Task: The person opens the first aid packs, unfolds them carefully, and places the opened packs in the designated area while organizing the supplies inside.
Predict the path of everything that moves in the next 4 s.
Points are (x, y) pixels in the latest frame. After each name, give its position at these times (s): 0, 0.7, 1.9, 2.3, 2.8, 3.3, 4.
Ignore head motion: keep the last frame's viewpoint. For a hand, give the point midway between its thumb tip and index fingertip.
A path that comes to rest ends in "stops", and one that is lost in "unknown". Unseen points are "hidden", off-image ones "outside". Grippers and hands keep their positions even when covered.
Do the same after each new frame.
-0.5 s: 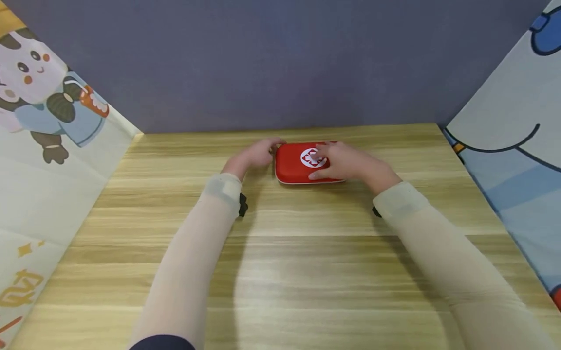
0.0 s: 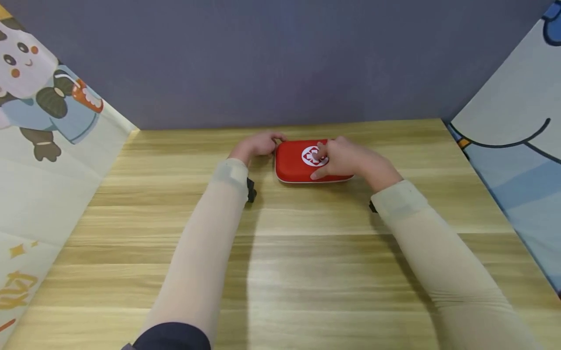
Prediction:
left hand: (283, 144) (285, 145) (277, 150) (275, 152) (266, 169) (263, 186) (270, 195)

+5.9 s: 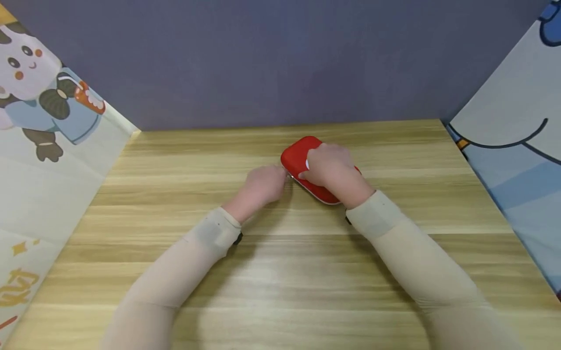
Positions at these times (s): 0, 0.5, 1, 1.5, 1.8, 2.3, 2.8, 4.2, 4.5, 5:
red zippered first aid case: (319, 169) (319, 166) (318, 164) (317, 164) (317, 164) (323, 163) (332, 162) (318, 171) stops
left hand: (282, 186) (278, 171) (283, 176) (287, 196) (294, 202) (297, 206) (292, 206) (269, 181) (267, 185) (268, 191)
right hand: (312, 176) (321, 191) (317, 186) (318, 186) (317, 185) (313, 184) (308, 180) (294, 184) stops

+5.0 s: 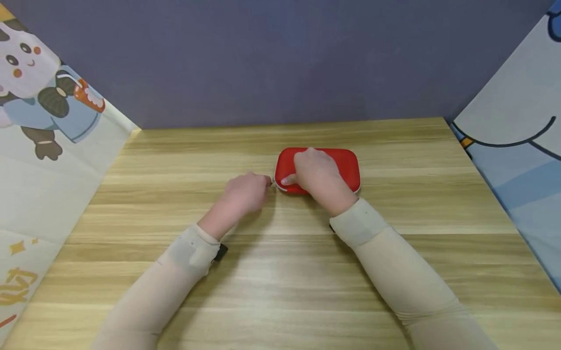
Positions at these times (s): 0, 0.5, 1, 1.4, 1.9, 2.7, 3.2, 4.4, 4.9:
red zippered first aid case: (318, 170) (318, 170) (318, 171) (318, 172) (308, 176) (303, 178) (305, 177) (309, 180) (308, 182)
left hand: (268, 190) (275, 199) (276, 208) (281, 207) (276, 200) (285, 187) (283, 187) (264, 194) (264, 195)
right hand: (293, 183) (293, 185) (292, 184) (294, 187) (303, 197) (294, 199) (299, 180) (361, 185) (360, 194)

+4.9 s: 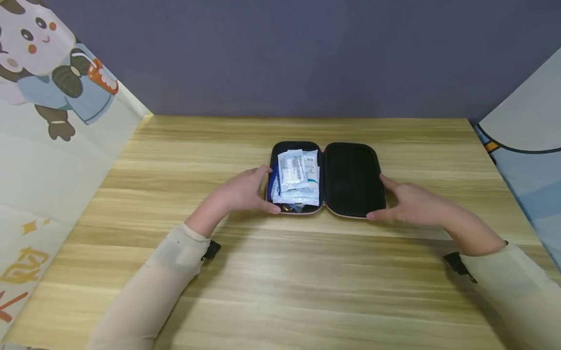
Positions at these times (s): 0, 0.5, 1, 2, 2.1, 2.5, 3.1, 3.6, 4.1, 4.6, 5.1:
small white sachet: (292, 168) (292, 168) (294, 170) (340, 157) (357, 153) (357, 155) (345, 154) stops
white packet with teal swoosh: (309, 170) (309, 170) (309, 170) (309, 170) (309, 170) (309, 170) (309, 170) (309, 170) (309, 170) (302, 168) (316, 157)
right hand: (378, 195) (348, 171) (296, 170) (350, 149) (367, 146) (370, 152) (361, 158) (355, 159) (320, 161) (300, 163) (321, 141)

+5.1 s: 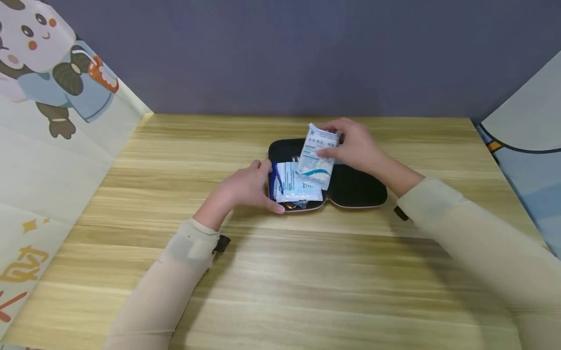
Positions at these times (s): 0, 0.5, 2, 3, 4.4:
white packet with teal swoosh: (317, 157) (385, 153) (354, 179) (350, 181) (344, 173)
right hand: (322, 140) (393, 133) (359, 163) (357, 168) (299, 196)

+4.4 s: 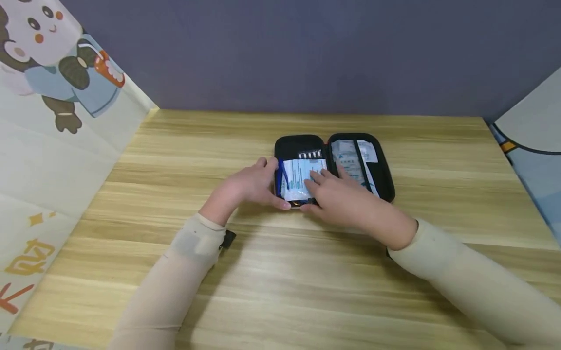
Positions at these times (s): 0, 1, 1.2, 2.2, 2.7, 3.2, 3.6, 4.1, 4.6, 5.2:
large white and teal dressing packets: (303, 180) (386, 129) (394, 137) (397, 169) (391, 167) (381, 163) (379, 161) (381, 151) (370, 160) (365, 171)
right hand: (306, 196) (403, 126) (415, 131) (415, 165) (409, 158) (391, 157) (390, 152) (386, 157) (383, 159) (386, 176)

